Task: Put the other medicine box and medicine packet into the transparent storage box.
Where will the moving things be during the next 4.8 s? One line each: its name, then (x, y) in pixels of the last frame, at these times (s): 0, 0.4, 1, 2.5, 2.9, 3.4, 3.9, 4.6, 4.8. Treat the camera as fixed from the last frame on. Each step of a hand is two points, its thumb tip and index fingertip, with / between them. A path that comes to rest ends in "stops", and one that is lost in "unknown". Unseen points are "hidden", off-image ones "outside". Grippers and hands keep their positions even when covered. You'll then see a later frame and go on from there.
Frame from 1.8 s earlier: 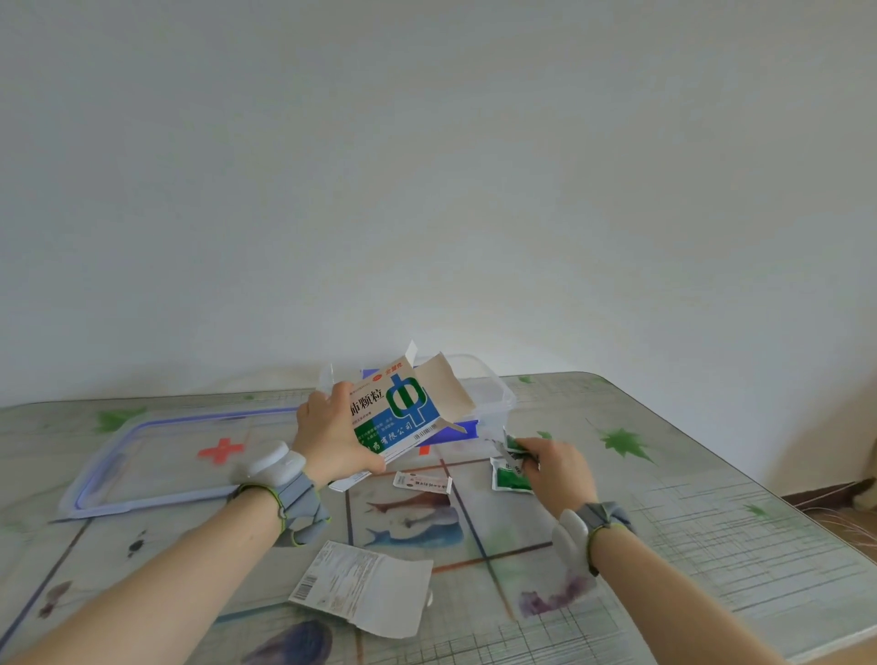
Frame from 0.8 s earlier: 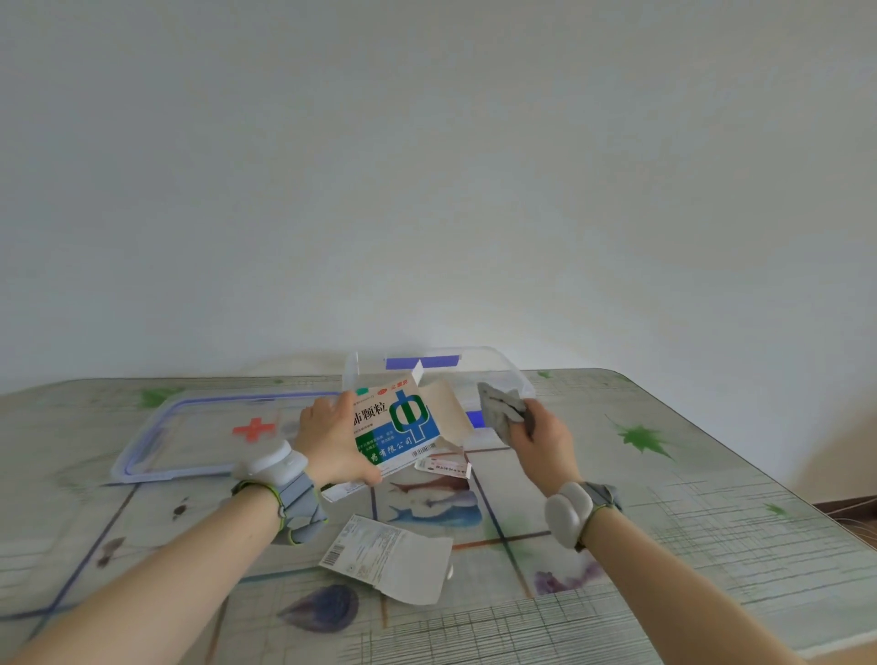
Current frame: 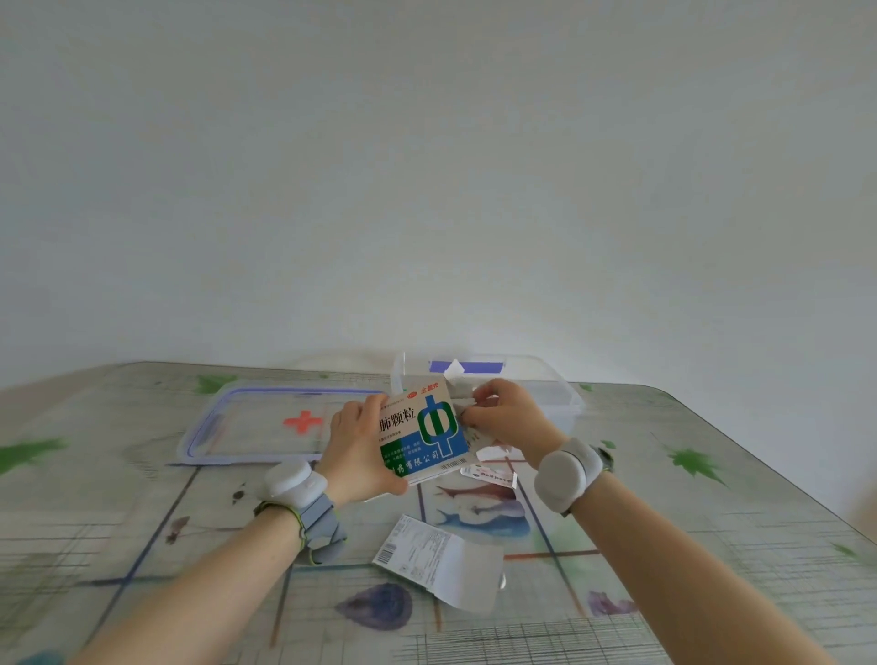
blue, green and white medicine box: (418, 432) (408, 424) (398, 421) (401, 420) (395, 421) (393, 420) (410, 389) (505, 352) (518, 363)
left hand: (410, 476)/(392, 397) (405, 472)/(375, 396) (403, 469)/(371, 397) (401, 470)/(362, 403) (396, 469)/(358, 405) (393, 469)/(358, 401) (427, 439)/(376, 379) (472, 325)/(487, 349) (493, 340)/(501, 366)
right hand: (459, 409)/(468, 401) (489, 398)/(466, 392) (454, 412)/(448, 401) (470, 392)/(452, 404) (440, 401)/(435, 400) (426, 409)/(424, 402) (420, 409)/(428, 413) (529, 334)/(515, 347) (534, 343)/(528, 344)

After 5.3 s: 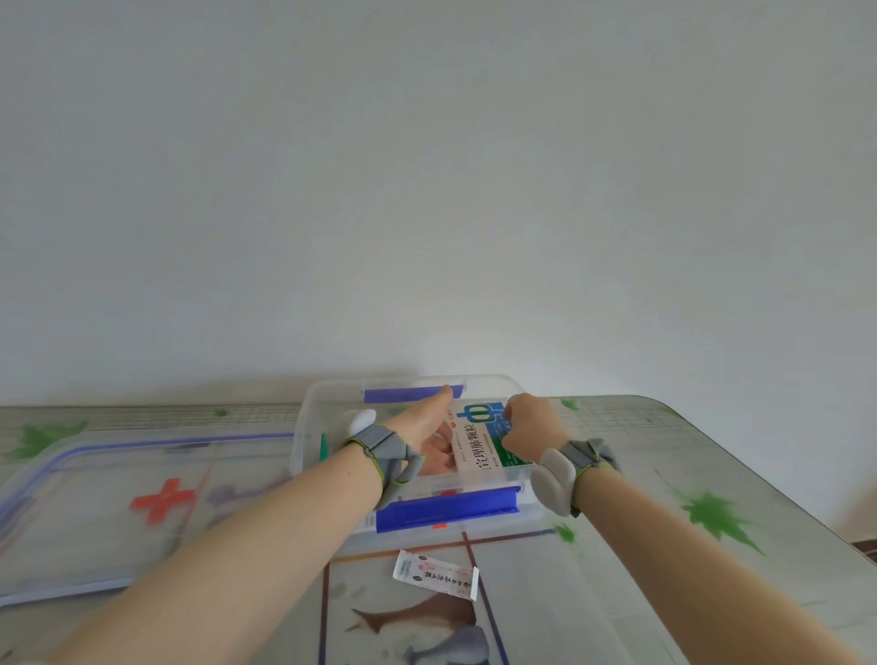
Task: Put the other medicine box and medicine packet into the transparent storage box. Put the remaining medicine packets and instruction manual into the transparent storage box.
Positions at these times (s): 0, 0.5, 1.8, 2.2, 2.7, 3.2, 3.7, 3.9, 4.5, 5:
small white and green bandage box: hidden hidden outside outside (268, 586) (235, 611) (263, 614) (266, 615) (288, 609) (291, 608)
white wrapped bandage strip: hidden hidden hidden outside outside outside (303, 622) (291, 638) hidden hidden
left hand: (453, 388)/(463, 443) (456, 394)/(463, 450) outside outside/(308, 619) outside/(238, 578) outside/(191, 620) outside/(239, 580) outside/(246, 572) outside/(255, 580) outside/(244, 595)
right hand: (513, 430)/(507, 420) (512, 430)/(505, 433) outside (370, 651)/(368, 636) outside outside (345, 589)/(333, 581) (328, 598)/(314, 592) (409, 533)/(402, 546) (461, 589)/(479, 601)

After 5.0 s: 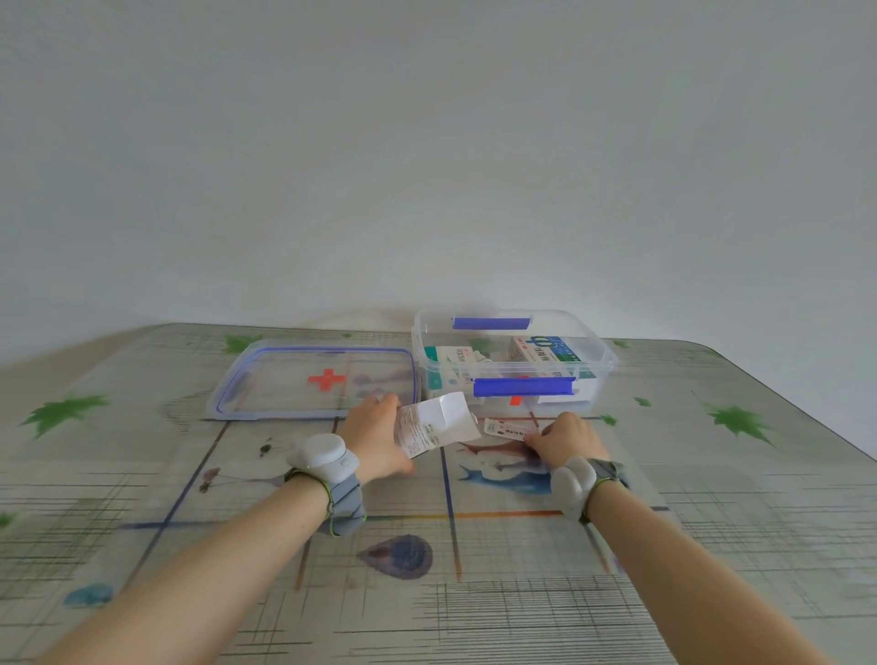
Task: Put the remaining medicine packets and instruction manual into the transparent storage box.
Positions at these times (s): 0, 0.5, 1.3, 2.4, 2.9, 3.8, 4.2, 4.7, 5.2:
small white and green bandage box: (428, 425) (411, 423) (429, 406) (430, 404) (443, 365) (453, 335) (448, 348) (445, 357) (447, 356)
white wrapped bandage strip: (510, 429) (498, 414) (447, 399) hidden hidden hidden hidden hidden hidden
left hand: (414, 465)/(399, 417) (403, 469)/(380, 420) (434, 449)/(408, 398) (426, 435)/(409, 363) (411, 373)/(427, 368) (437, 332)/(434, 332) (415, 325)/(409, 330) (420, 327)/(415, 322) (419, 321)/(419, 332)
right hand: (531, 437)/(543, 447) (528, 407)/(527, 400) (454, 400)/(454, 399) (451, 407)/(456, 411) (453, 364)/(458, 376) (471, 335)/(473, 335) (463, 352)/(473, 352) (456, 363)/(470, 353) (501, 339)/(505, 347)

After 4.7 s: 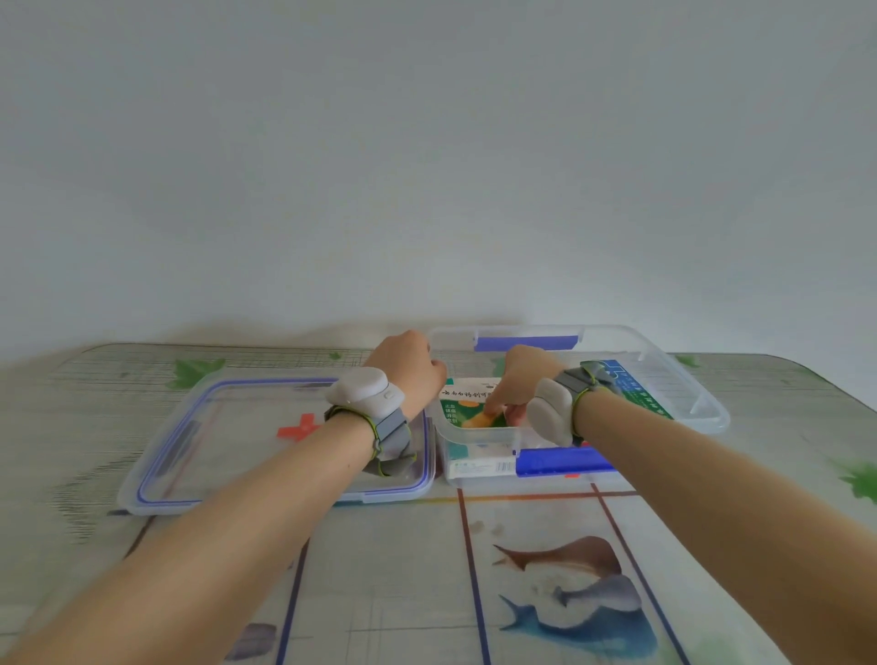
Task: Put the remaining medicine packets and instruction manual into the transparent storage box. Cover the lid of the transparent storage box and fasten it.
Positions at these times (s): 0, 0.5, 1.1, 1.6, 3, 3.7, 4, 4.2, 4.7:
clear lid with red cross: (300, 431) (300, 431) (300, 431) (300, 433) (345, 262) (541, 276) (530, 322) (538, 333) (557, 360)
left hand: (430, 359)/(424, 358) (430, 352)/(430, 370) (285, 399)/(260, 422) (180, 427)/(153, 466) (122, 335)/(99, 300) (323, 259)/(365, 288) (401, 354)/(407, 338) (428, 370)/(412, 328) (452, 387)/(465, 352)
right hand: (482, 408)/(501, 392) (549, 379)/(554, 389) (457, 381)/(469, 403) (341, 432)/(377, 431) (551, 262)/(526, 281) (771, 257)/(684, 270) (681, 333)/(674, 338) (673, 340)/(662, 359) (675, 372)/(668, 385)

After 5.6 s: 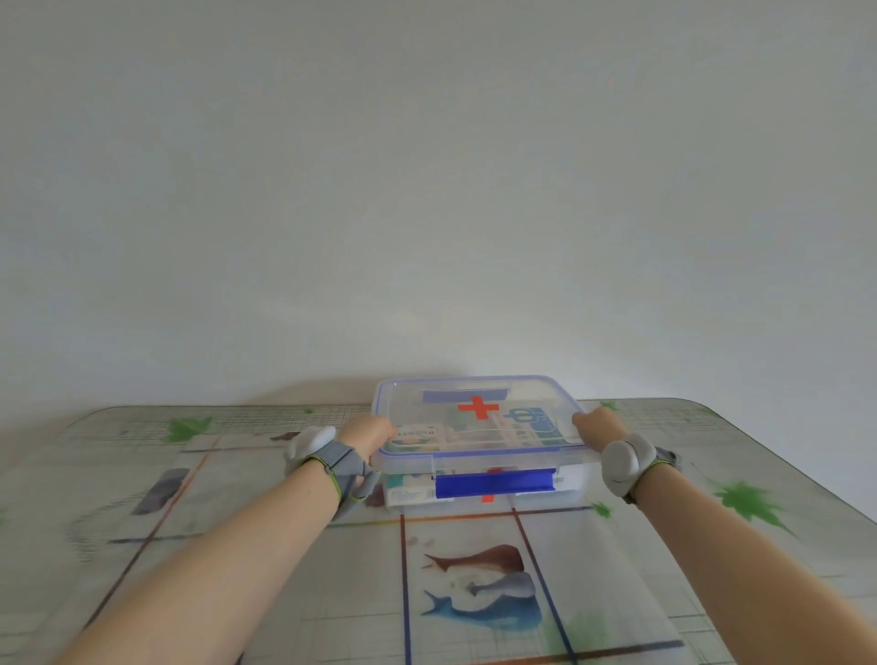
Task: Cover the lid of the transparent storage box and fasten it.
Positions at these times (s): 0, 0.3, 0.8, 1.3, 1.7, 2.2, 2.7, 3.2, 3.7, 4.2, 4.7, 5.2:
blue, green and white medicine box: (532, 432) (485, 420) (421, 482) (414, 490) (414, 490) (414, 490) (414, 490) (414, 490) (396, 542) (372, 567) (358, 596) (347, 530)
small white and green bandage box: (414, 440) (361, 427) hidden hidden hidden hidden hidden hidden hidden hidden (367, 492) (428, 458)
clear lid with red cross: (478, 409) (429, 395) (345, 455) (339, 473) (340, 470) (336, 475) (336, 474) (346, 463) (336, 474) (356, 481) (368, 499) (397, 468)
transparent storage box with blue latches: (484, 455) (430, 448) (341, 523) (338, 530) (339, 527) (335, 534) (335, 533) (345, 520) (343, 530) (366, 551) (362, 575) (394, 526)
right hand: (583, 425)/(588, 433) (537, 416)/(543, 427) (473, 462)/(478, 487) (440, 481)/(441, 456) (400, 591)/(411, 497) (389, 554)/(414, 493) (396, 536)/(416, 500) (469, 477)/(481, 487) (407, 566)/(421, 565) (467, 485)/(479, 522) (419, 524)/(423, 516) (419, 500)/(438, 507)

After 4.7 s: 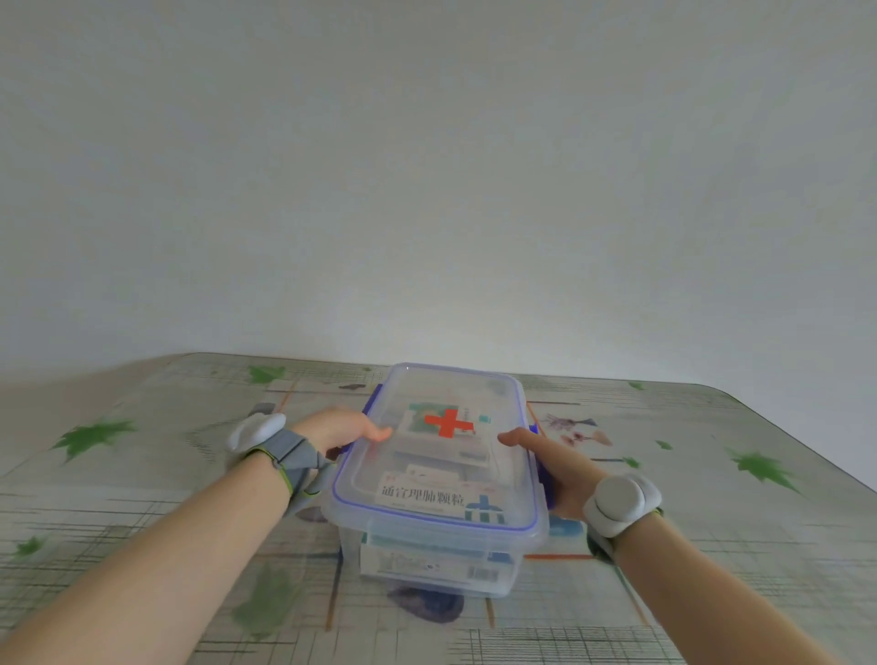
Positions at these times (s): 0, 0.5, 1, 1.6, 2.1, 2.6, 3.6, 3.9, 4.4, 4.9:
blue, green and white medicine box: (438, 496) (430, 447) (399, 418) (388, 417) hidden hidden hidden hidden (407, 394) (421, 399)
small white and green bandage box: (441, 422) (493, 399) (512, 423) (504, 423) (504, 423) (504, 423) (504, 423) (504, 423) (495, 449) (456, 467)
clear lid with red cross: (448, 424) (472, 401) (465, 396) (453, 397) (453, 398) (453, 401) (452, 398) (452, 397) (451, 395) (441, 401)
transparent storage box with blue latches: (443, 481) (468, 446) (467, 437) (453, 439) (453, 441) (452, 442) (452, 440) (452, 439) (455, 438) (450, 450)
left hand: (395, 432)/(376, 443) (378, 412)/(344, 425) (390, 428)/(373, 438) (367, 415)/(347, 390) (409, 491)/(403, 426) (418, 458)/(403, 427) (422, 440)/(399, 427) (421, 445)/(400, 426) (431, 406)/(385, 430) (405, 426)/(382, 417)
right hand: (491, 443)/(488, 444) (491, 426)/(503, 436) (443, 447)/(456, 457) (519, 445)/(502, 418) (503, 491)/(508, 423) (502, 459)/(511, 417) (506, 439)/(512, 426) (549, 418)/(557, 434) (502, 460)/(502, 469) (566, 424)/(558, 459)

